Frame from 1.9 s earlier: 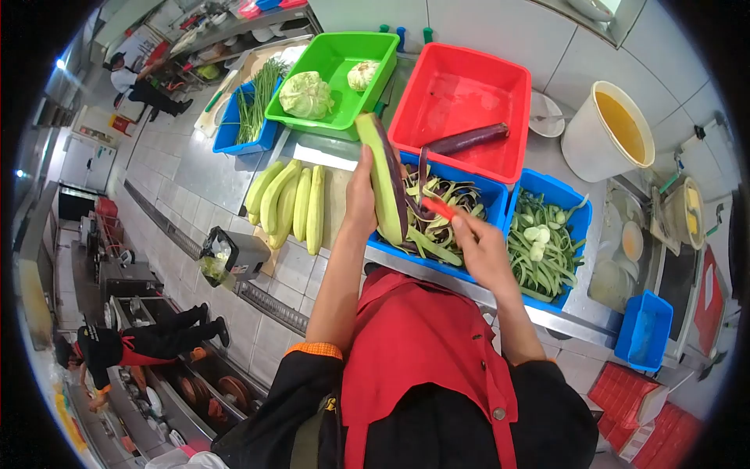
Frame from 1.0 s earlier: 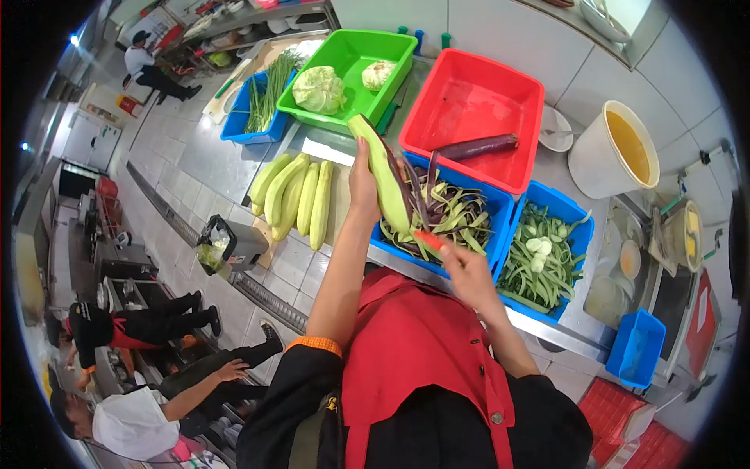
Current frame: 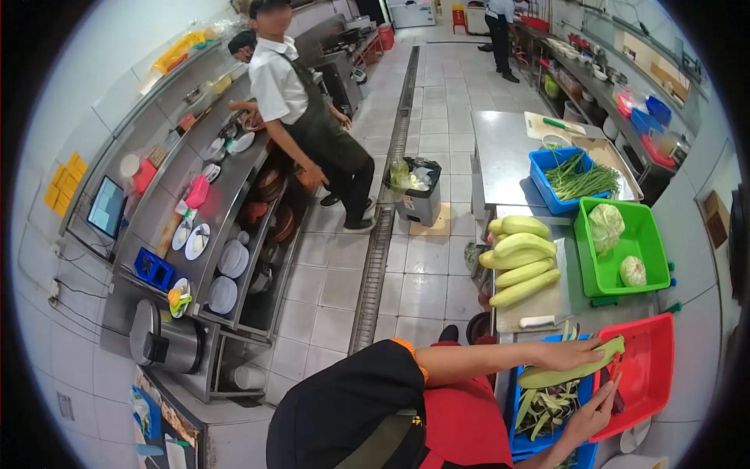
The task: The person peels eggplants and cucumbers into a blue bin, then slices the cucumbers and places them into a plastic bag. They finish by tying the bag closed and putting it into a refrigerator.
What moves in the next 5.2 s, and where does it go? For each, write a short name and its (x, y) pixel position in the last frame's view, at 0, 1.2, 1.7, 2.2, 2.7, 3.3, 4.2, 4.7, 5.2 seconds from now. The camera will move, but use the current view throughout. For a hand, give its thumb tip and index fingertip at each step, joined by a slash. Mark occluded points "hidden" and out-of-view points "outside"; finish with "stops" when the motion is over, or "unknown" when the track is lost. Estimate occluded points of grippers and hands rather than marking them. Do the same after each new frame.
shorter eggplant: (571, 366) hidden (559, 359) (569, 353) (586, 343) (591, 358) (579, 364) (592, 338) (588, 371)
red vegetable peeler: (614, 368) (599, 366) (600, 364) (614, 362) (592, 364) (584, 411) (615, 367) (547, 396) (638, 381)
right hand: (611, 383)/(623, 373) (594, 380)/(603, 369) (595, 374)/(605, 362) (607, 374)/(625, 365) (582, 380)/(603, 372) (573, 409)/(589, 405) (605, 381)/(626, 370) (548, 408)/(539, 404) (624, 378)/(642, 371)

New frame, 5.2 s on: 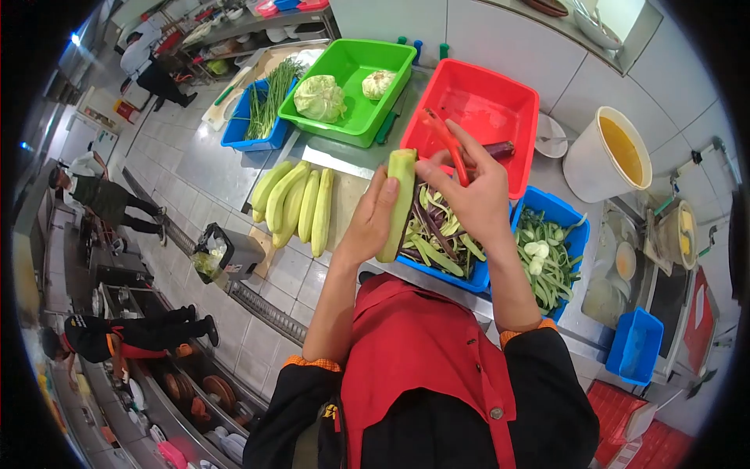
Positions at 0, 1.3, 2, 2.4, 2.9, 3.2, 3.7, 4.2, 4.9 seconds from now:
shorter eggplant: (397, 205) (397, 208) (367, 179) (397, 204) (364, 178) (384, 193) (403, 209) (402, 203) (367, 177)
red vegetable peeler: (448, 141) (412, 163) (428, 239) (426, 153) (406, 244) (436, 221) (413, 156) (421, 157) (421, 250)
left hand: (390, 177)/(408, 165) (377, 163)/(410, 158) (332, 125)/(364, 134) (381, 159)/(407, 148) (319, 136)/(349, 136) (343, 146)/(378, 142) (377, 153)/(411, 151) (385, 149)/(406, 147) (322, 133)/(351, 138)
right hand: (426, 164)/(441, 130) (422, 186)/(430, 153) (440, 246)/(436, 237) (440, 173)/(445, 142) (420, 258)/(421, 231) (448, 235)/(450, 217) (426, 181)/(434, 149) (435, 176)/(442, 146) (433, 261)/(431, 246)

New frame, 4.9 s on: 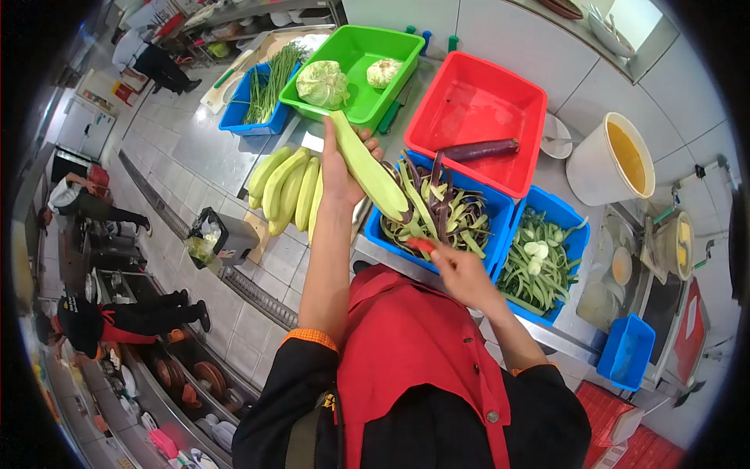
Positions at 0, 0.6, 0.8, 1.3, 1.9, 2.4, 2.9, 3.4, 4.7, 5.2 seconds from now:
shorter eggplant: (370, 168) (393, 191) (354, 162) (391, 179) (339, 158) (343, 161) (295, 156) (292, 164) (301, 188) (301, 188)
long purple eggplant: (478, 150) (478, 150) (478, 150) (478, 150) (478, 150) (478, 150) (478, 150) (478, 150) (444, 147) (412, 224)
red vegetable peeler: (422, 245) (398, 158) (399, 233) (450, 231) (435, 236) (455, 218) (449, 233) (468, 216) (489, 103) (487, 154)
left hand: (326, 120)/(356, 127) (351, 126)/(390, 127) (305, 114)/(341, 114) (367, 143)/(388, 143) (323, 135)/(326, 138) (330, 127)/(330, 129) (272, 133)/(280, 123) (295, 180)/(287, 159) (445, 165)/(431, 97) (392, 260)/(393, 207)
right hand: (434, 257)/(432, 242) (412, 183)/(418, 146) (411, 250)/(410, 221) (452, 244)/(462, 209) (436, 242)/(435, 214) (451, 220)/(451, 193) (451, 238)/(453, 212) (465, 226)/(476, 205) (448, 105)/(478, 86) (468, 167)/(469, 157)

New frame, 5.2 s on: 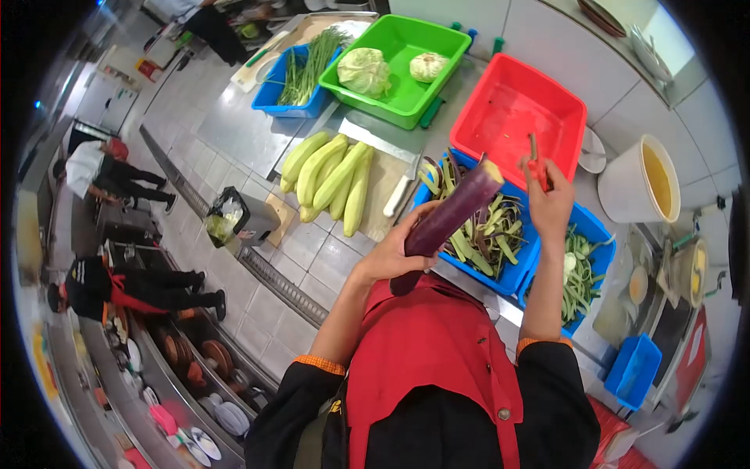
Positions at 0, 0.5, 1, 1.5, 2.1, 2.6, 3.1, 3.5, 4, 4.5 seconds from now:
long purple eggplant: (448, 223) (420, 208) (418, 186) (409, 171) (388, 152) (414, 182) (421, 190) (371, 145) (433, 185) (378, 145)
red vegetable peeler: (538, 164) (478, 170) (439, 173) (495, 222) (444, 229) (491, 148) (472, 130) (445, 260) (501, 112) (449, 254)
left hand: (440, 261)/(444, 207) (406, 201)/(445, 215) (393, 169)/(428, 170) (406, 148)/(436, 159) (381, 139)/(406, 141) (417, 166)/(446, 172) (422, 173)/(435, 156) (353, 114)/(391, 117) (446, 169)/(466, 167) (364, 108)/(395, 107)
right hand: (519, 175)/(520, 165) (496, 190)/(501, 161) (455, 198)/(462, 168) (510, 239)/(509, 219) (461, 248)/(463, 221) (509, 173)/(513, 143) (488, 158)/(493, 127) (460, 271)/(458, 250) (520, 141)/(523, 108) (469, 262)/(463, 240)

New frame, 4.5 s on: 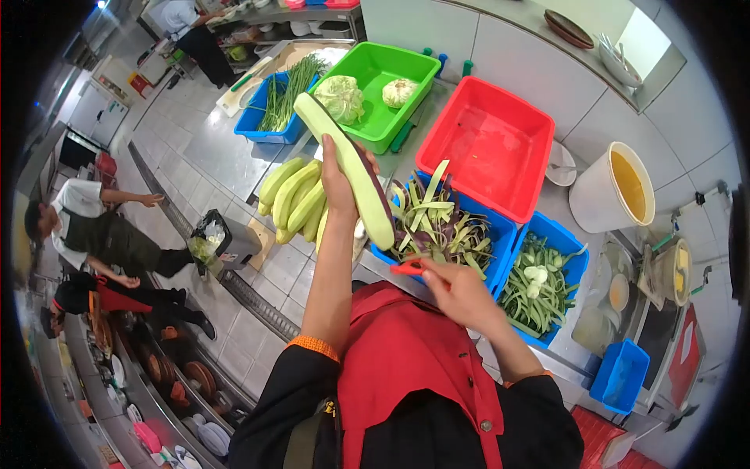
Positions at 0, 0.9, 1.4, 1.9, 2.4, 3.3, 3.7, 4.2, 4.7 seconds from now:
long purple eggplant: (348, 170) (396, 215) (334, 161) (386, 196) (355, 166) (349, 179) (368, 182) (388, 194) (350, 174)
red vegetable peeler: (409, 269) (455, 156) (388, 249) (445, 176) (397, 222) (427, 230) (440, 192) (414, 153) (422, 249)
left hand: (326, 135)/(356, 133) (390, 208)/(406, 192) (303, 134)/(339, 128) (371, 176)/(402, 173) (331, 141)/(365, 137) (304, 160)/(341, 155) (350, 166)/(381, 165) (371, 181)/(387, 166) (323, 141)/(353, 140)
right hand: (428, 275)/(423, 256) (470, 184)/(480, 153) (400, 270)/(404, 242) (463, 194)/(460, 174) (412, 243)/(415, 216) (433, 249)/(441, 218) (449, 208)/(457, 178) (426, 183)/(436, 153) (436, 256)/(433, 242)

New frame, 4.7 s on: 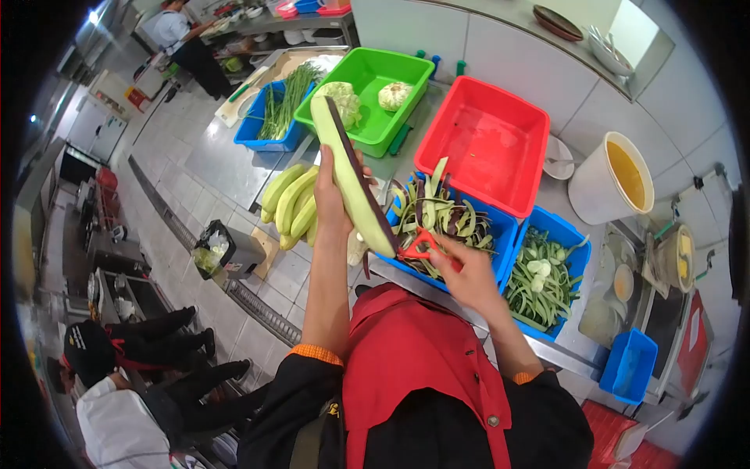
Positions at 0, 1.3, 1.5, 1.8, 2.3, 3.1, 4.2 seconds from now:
long purple eggplant: (350, 177) (389, 190) (397, 195) (339, 155) (401, 186) (366, 161) (279, 183)
red vegetable peeler: (424, 247) (429, 165) (419, 124) (393, 228) (440, 128) (431, 214) (472, 247)
left hand: (322, 146)/(351, 144) (366, 164)/(397, 167) (374, 172)/(408, 171) (309, 131)/(341, 123) (379, 150)/(415, 152) (351, 139)/(360, 136) (275, 178)/(268, 169)
right hand: (438, 253)/(435, 240) (449, 183)/(453, 158) (434, 148)/(442, 120) (406, 246)/(408, 219) (457, 152)/(462, 127) (444, 234)/(447, 204) (477, 254)/(490, 235)

